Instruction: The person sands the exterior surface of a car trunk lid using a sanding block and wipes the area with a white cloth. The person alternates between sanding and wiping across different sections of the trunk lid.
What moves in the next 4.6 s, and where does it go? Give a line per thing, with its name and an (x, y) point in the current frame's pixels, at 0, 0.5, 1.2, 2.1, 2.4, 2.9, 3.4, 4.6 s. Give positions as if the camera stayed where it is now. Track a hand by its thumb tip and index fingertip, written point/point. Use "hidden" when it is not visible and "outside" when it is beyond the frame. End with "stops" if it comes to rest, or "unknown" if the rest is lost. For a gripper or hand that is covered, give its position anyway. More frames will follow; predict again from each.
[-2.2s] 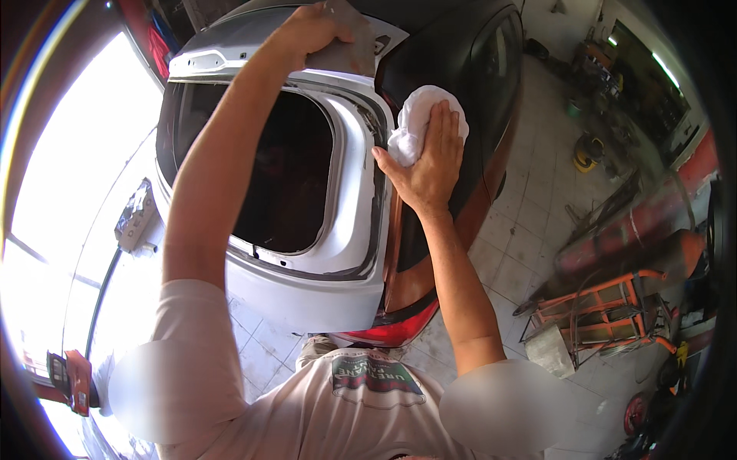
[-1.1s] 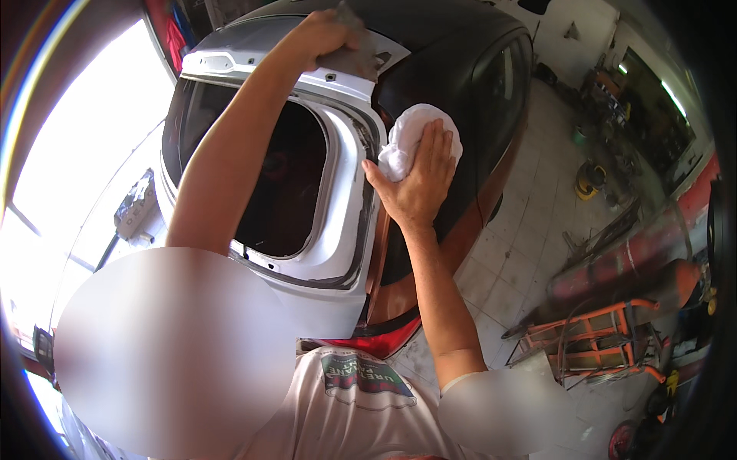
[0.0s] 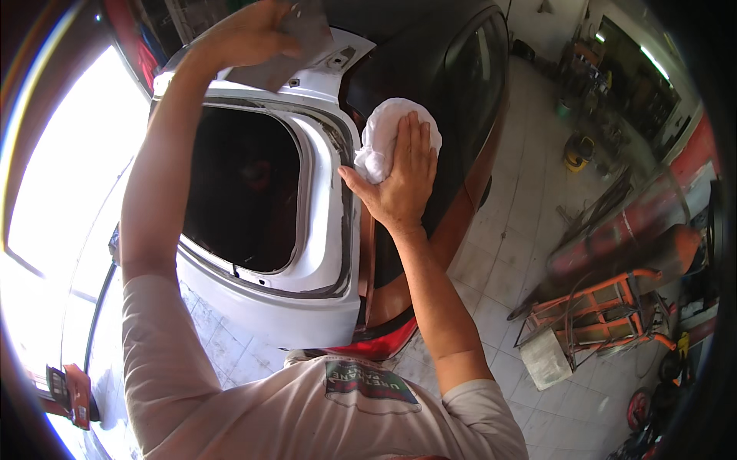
gray square sanding sheet: (288, 48) (339, 83) (360, 64) (247, 64) (296, 44) (321, 38) (304, 47) (342, 49)
left hand: (292, 46)/(298, 33) (310, 83)/(335, 73) (339, 56)/(357, 52) (263, 56)/(266, 47) (313, 41)/(311, 33) (327, 37)/(324, 25) (305, 37)/(308, 25) (314, 58)/(340, 47)
right hand: (341, 171)/(407, 119) (335, 172)/(401, 118) (342, 169)/(406, 118) (333, 169)/(403, 120) (338, 171)/(406, 121) (337, 170)/(410, 118) (333, 169)/(403, 118) (326, 179)/(394, 123)

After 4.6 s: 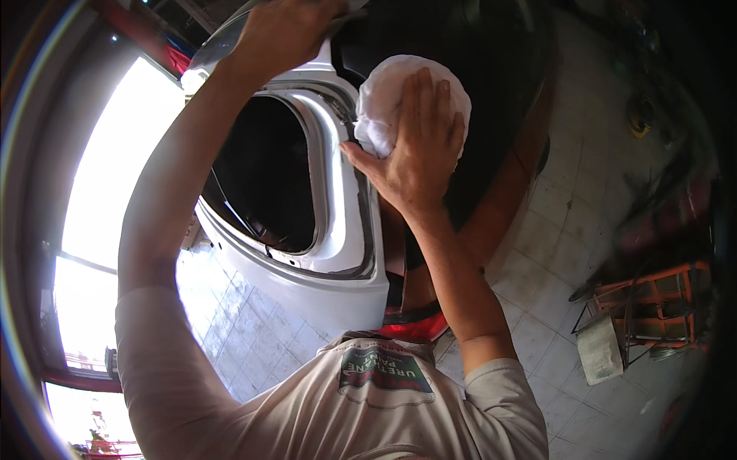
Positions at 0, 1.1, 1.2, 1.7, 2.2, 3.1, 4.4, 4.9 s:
white cloth: (412, 106) (426, 72) (400, 23) (378, 20) (313, 2) (227, 43) (206, 96) (202, 118)
gray square sanding sheet: (343, 11) (265, 42) (285, 31) (187, 177) (186, 233) (188, 181) (204, 64) (225, 43)
left hand: (315, 27)/(340, 10) (273, 29)/(280, 29) (290, 22)/(290, 20) (182, 173)/(185, 162) (183, 227)/(184, 221) (187, 176)/(191, 172) (198, 64)/(208, 55) (217, 46)/(227, 34)
right hand: (351, 150)/(415, 81) (380, 106)/(421, 52) (355, 55)/(387, 6) (335, 9)/outside (269, 10)/outside (214, 60)/(231, 33) (210, 108)/(207, 94) (205, 122)/(205, 113)

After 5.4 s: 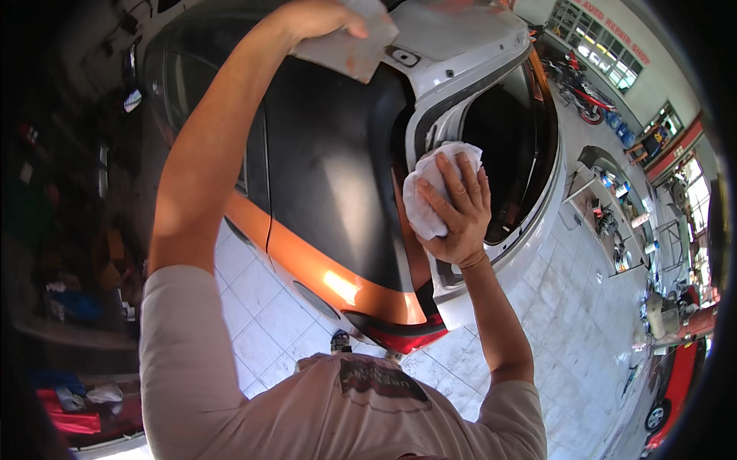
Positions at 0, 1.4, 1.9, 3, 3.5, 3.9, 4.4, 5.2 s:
white cloth: (442, 187) (442, 188) (441, 188) (414, 15) (470, 27) (384, 58) (403, 63) (396, 97)
gray square sanding sheet: (349, 40) (309, 32) (317, 39) (199, 114) (211, 191) (267, 259) (303, 257) (461, 321)
left hand: (358, 30)/(368, 10) (339, 23)/(350, 8) (326, 30)/(329, 17) (199, 104)/(203, 76) (208, 191)/(198, 148) (269, 262)/(234, 211) (308, 267)/(261, 217) (475, 319)/(423, 310)
right hand: (420, 216)/(419, 180) (419, 218)/(418, 183) (422, 217)/(419, 181) (388, 29)/(383, 16) (450, 29)/(446, 20) (358, 93)/(352, 56) (387, 106)/(371, 65) (389, 157)/(377, 121)

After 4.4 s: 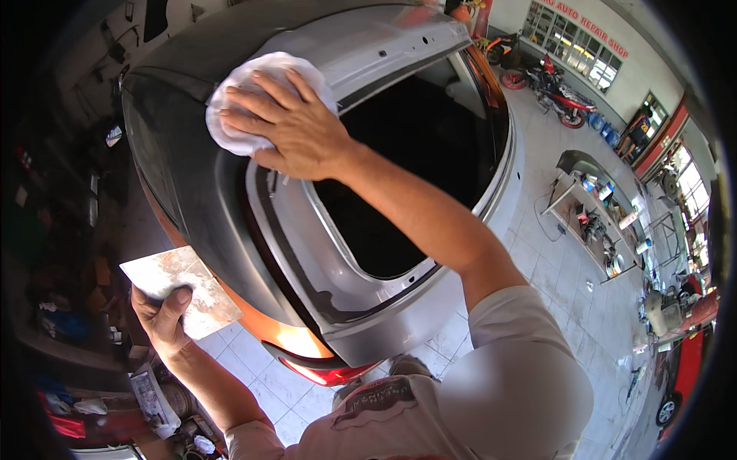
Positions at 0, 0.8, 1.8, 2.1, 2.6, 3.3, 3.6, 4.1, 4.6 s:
white cloth: (269, 102) (269, 137) (455, 42) (389, 40) (416, 35) (488, 89) (483, 85) (491, 195) (446, 300)
gray square sanding sheet: (182, 290) (305, 363) (444, 306) (490, 179) (470, 228) (488, 221) (492, 175) (494, 161) (468, 390)
left hand: (179, 297)/(156, 257) (316, 364)/(258, 346) (452, 308)/(417, 303) (496, 184)/(478, 165) (477, 225)/(446, 215) (494, 215)/(464, 208) (498, 173)/(475, 159) (506, 164)/(480, 143) (472, 386)/(438, 399)
right hand: (263, 147)/(234, 114) (260, 198)/(240, 167) (449, 43)/(444, 30) (385, 62)/(376, 40) (409, 35)/(406, 19) (482, 88)/(478, 76) (482, 84)/(479, 75) (502, 228)/(490, 196) (455, 325)/(438, 310)

